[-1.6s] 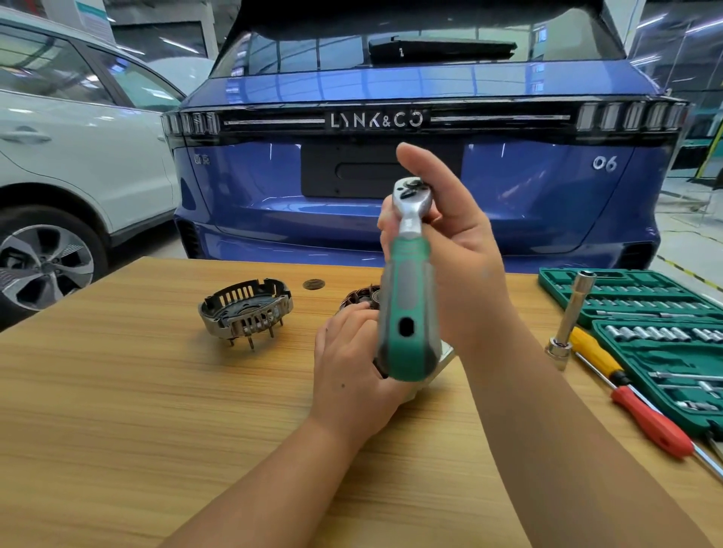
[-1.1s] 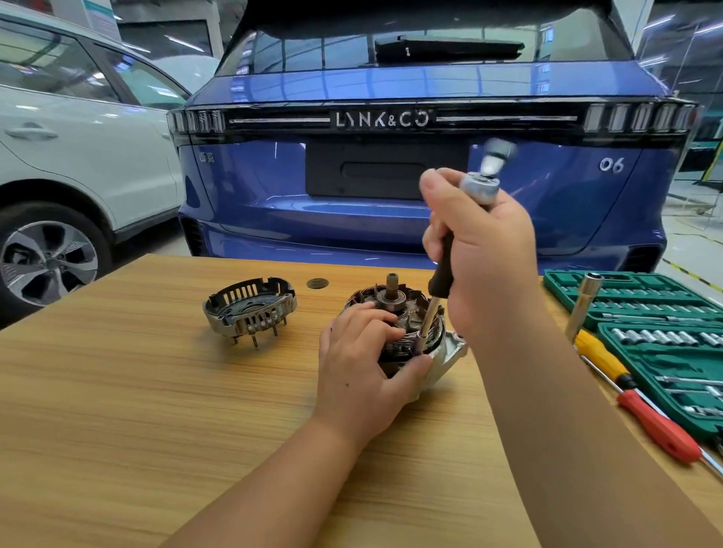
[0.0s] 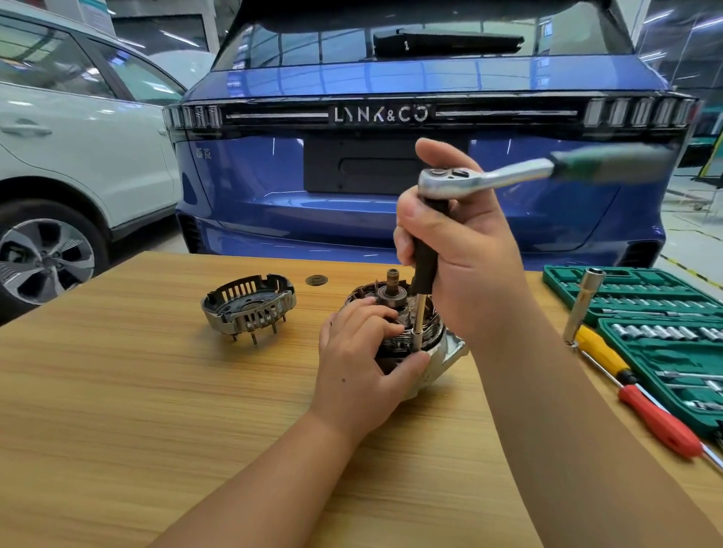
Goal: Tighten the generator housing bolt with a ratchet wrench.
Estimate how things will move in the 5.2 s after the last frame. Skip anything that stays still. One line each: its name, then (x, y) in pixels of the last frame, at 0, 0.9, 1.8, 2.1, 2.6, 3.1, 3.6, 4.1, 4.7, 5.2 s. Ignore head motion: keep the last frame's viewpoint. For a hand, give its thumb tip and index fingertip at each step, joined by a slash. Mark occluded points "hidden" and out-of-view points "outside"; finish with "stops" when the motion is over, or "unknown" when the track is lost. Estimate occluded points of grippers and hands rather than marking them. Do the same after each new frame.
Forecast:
green-handled ratchet wrench: (548, 168) (490, 157) (464, 157) (483, 228) (433, 150) (566, 215) (608, 209) (581, 231) (571, 236) (539, 182)
black-handled socket driver: (426, 260) (428, 263) (437, 270) (421, 264) (441, 269) (428, 271) (443, 261) (422, 275) (419, 278) (411, 270)
left hand: (423, 351)/(404, 333) (423, 351)/(404, 335) (424, 349)/(405, 332) (424, 352)/(403, 336) (424, 350)/(405, 333) (426, 351)/(404, 334) (382, 371)/(344, 302) (384, 367)/(365, 349) (409, 359)/(380, 371) (407, 360)/(379, 372)
right hand: (401, 201)/(408, 152) (400, 189)/(397, 173) (421, 177)/(422, 191) (401, 200)/(414, 147) (429, 177)/(428, 183) (416, 183)/(424, 160) (442, 163)/(446, 144) (411, 178)/(414, 162) (407, 186)/(411, 174) (389, 176)/(386, 197)

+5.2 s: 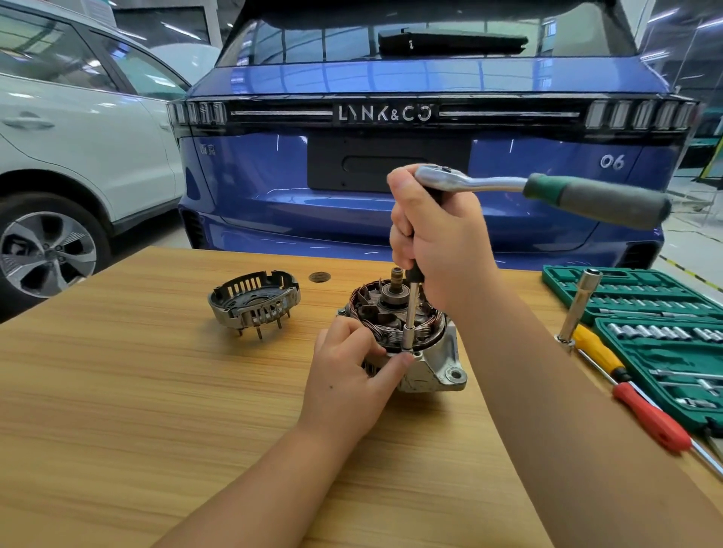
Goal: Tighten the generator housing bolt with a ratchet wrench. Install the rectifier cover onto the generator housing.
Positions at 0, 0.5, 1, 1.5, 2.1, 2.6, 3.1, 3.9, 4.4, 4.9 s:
green-handled ratchet wrench: (540, 188) (517, 207) (662, 126) outside (592, 524) (609, 543) (687, 454) (656, 459) (651, 451) (651, 451)
black-handled socket driver: (416, 269) (411, 272) (434, 224) (446, 337) (406, 406) (425, 414) (482, 385) (537, 376) (591, 372) (589, 374)
small steel socket: (408, 338) (404, 338) (416, 314) hidden hidden hidden hidden hidden hidden hidden
left hand: (410, 356)/(383, 367) (406, 351)/(376, 366) (399, 361)/(382, 369) (479, 369)/(473, 346) (408, 401)/(414, 417) (429, 414)/(421, 414) (473, 387)/(480, 414) (539, 394)/(540, 397) (537, 419)/(539, 449) (534, 420)/(530, 453)
right hand: (396, 179)/(393, 199) (398, 177)/(404, 202) (458, 94)/(433, 136) (458, 206)/(423, 268) (477, 350)/(444, 368) (496, 371)/(463, 364) (613, 372)/(581, 333) (592, 324)/(576, 339) (595, 314)/(585, 316) (596, 312)/(596, 316)

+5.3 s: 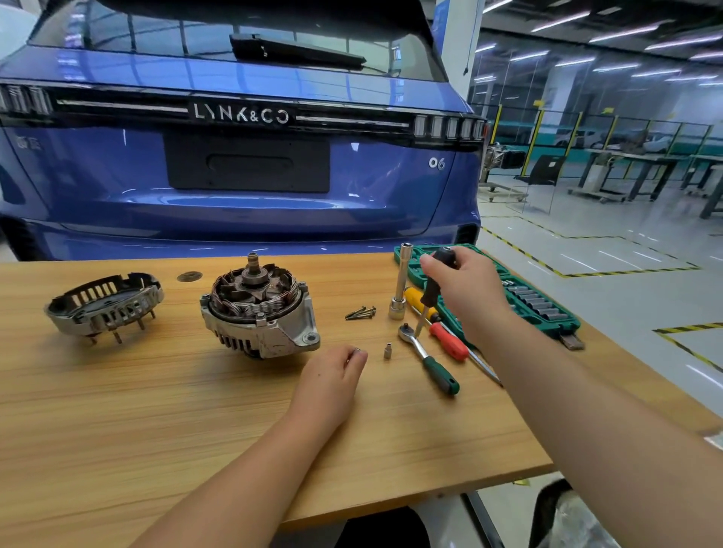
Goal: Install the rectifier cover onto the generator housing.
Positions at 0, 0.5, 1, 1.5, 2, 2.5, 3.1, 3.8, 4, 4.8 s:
black-handled socket driver: (430, 294) (419, 351) (415, 349) (402, 345) (397, 361) stops
generator housing: (259, 311) (259, 311) (259, 311) (259, 311) (257, 311) (254, 309) (252, 309) (239, 326) stops
slotted metal rectifier cover: (105, 304) (105, 304) (105, 304) (105, 304) (105, 304) (108, 304) (130, 297) (154, 208) (207, 219) (265, 264)
left hand: (362, 348)/(362, 361) (374, 336)/(369, 341) (374, 340)/(375, 329) (353, 371)/(357, 351) (249, 388)/(249, 378) (119, 327)/(68, 306) (128, 302)/(104, 299) (82, 181)/(110, 227) (97, 183)/(149, 234) (198, 251)/(200, 262)
right hand: (421, 253)/(424, 264) (411, 355)/(424, 349) (415, 359)/(422, 351) (399, 336)/(411, 336) (253, 313)/(292, 291) (249, 319)/(302, 293) (245, 319)/(300, 301) (232, 260)/(298, 230) (231, 256)/(248, 235) (303, 245)/(298, 246)

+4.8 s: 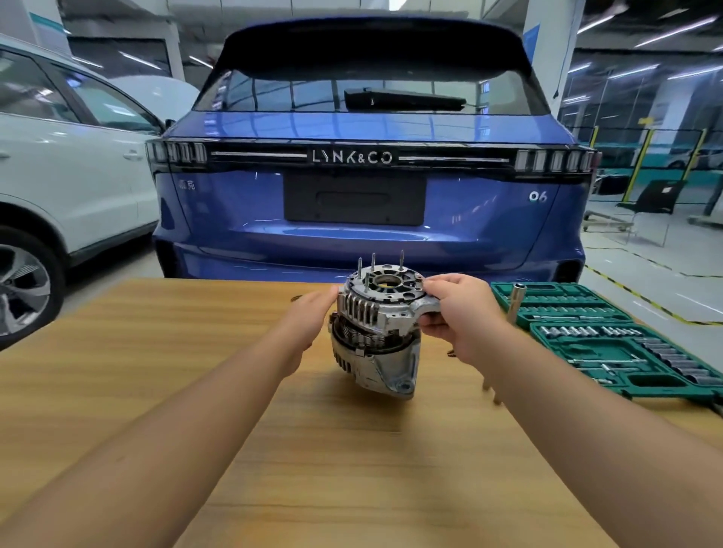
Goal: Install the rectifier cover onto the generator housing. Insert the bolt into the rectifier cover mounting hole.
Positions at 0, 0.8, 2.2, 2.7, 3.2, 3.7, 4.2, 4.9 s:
generator housing: (376, 357) (376, 357) (382, 357) (392, 357) (397, 353) (396, 355) (392, 360) (389, 360)
slotted metal rectifier cover: (382, 297) (373, 316) stops
long dark bolt: (463, 354) (463, 354) (463, 354) (463, 354) (463, 354) (455, 363) (446, 294) (393, 315)
left hand: (333, 284)/(327, 293) (336, 307)/(340, 316) (337, 315)/(350, 309) (371, 313)/(345, 294) (370, 313)/(350, 294) (374, 312)/(347, 293) (371, 311)/(343, 294) (369, 311)/(340, 293)
right hand: (426, 284)/(421, 285) (407, 303)/(403, 307) (414, 290)/(407, 304) (481, 337)/(475, 339) (476, 356)/(475, 353) (472, 363)/(469, 360) (455, 274)/(454, 269) (396, 303)/(392, 301)

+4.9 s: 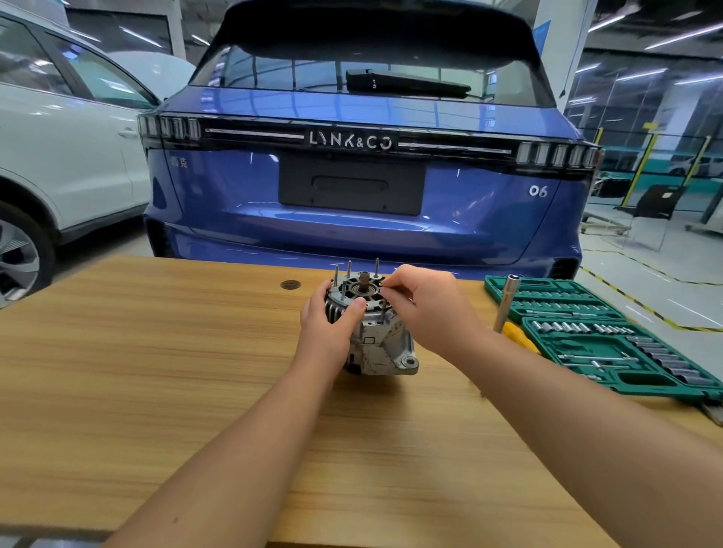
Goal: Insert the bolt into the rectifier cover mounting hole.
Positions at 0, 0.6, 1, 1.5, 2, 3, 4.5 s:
long dark bolt: (381, 298) (382, 307) (375, 315) (376, 319) (379, 320) (379, 320) hidden
long dark bolt: (456, 343) (456, 343) (456, 343) (456, 343) (456, 343) (451, 348) (390, 298)
left hand: (357, 295)/(328, 276) (358, 296)/(327, 276) (356, 296)/(325, 276) (358, 297)/(325, 277) (359, 297)/(327, 277) (364, 299)/(330, 277) (377, 340)/(348, 292)
right hand: (385, 286)/(380, 285) (389, 288)/(382, 286) (379, 306)/(376, 309) (387, 311)/(372, 311) (470, 284)/(459, 288) (463, 347)/(458, 344) (392, 292)/(388, 281)

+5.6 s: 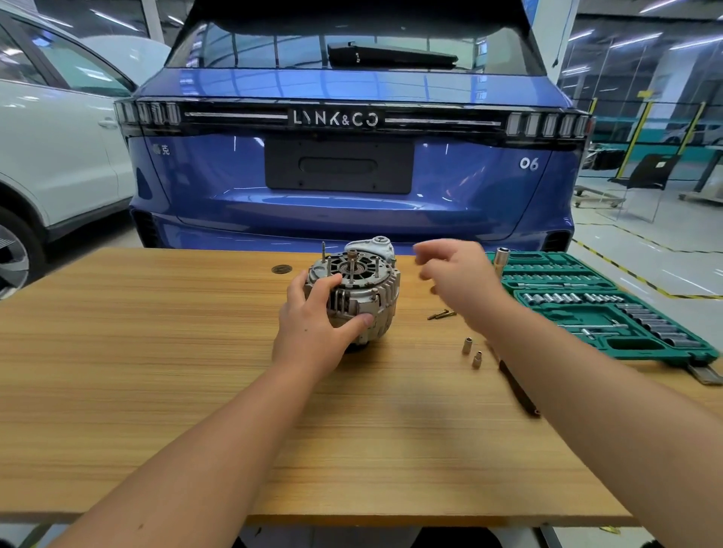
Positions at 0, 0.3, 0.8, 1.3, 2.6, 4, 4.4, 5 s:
long dark bolt: (438, 314) (438, 314) (435, 315) (430, 302) (354, 294) (357, 298) (366, 300) (366, 300)
left hand: (368, 313)/(339, 273) (371, 315)/(340, 275) (372, 317)/(343, 275) (372, 318)/(342, 276) (360, 311)/(349, 281) stops
right hand: (429, 263)/(413, 243) (454, 297)/(450, 296) (449, 324)/(451, 312) (426, 288)/(427, 284) (357, 277)/(349, 275) (371, 297)/(352, 289) (442, 287)/(429, 280) (436, 319)/(435, 314)

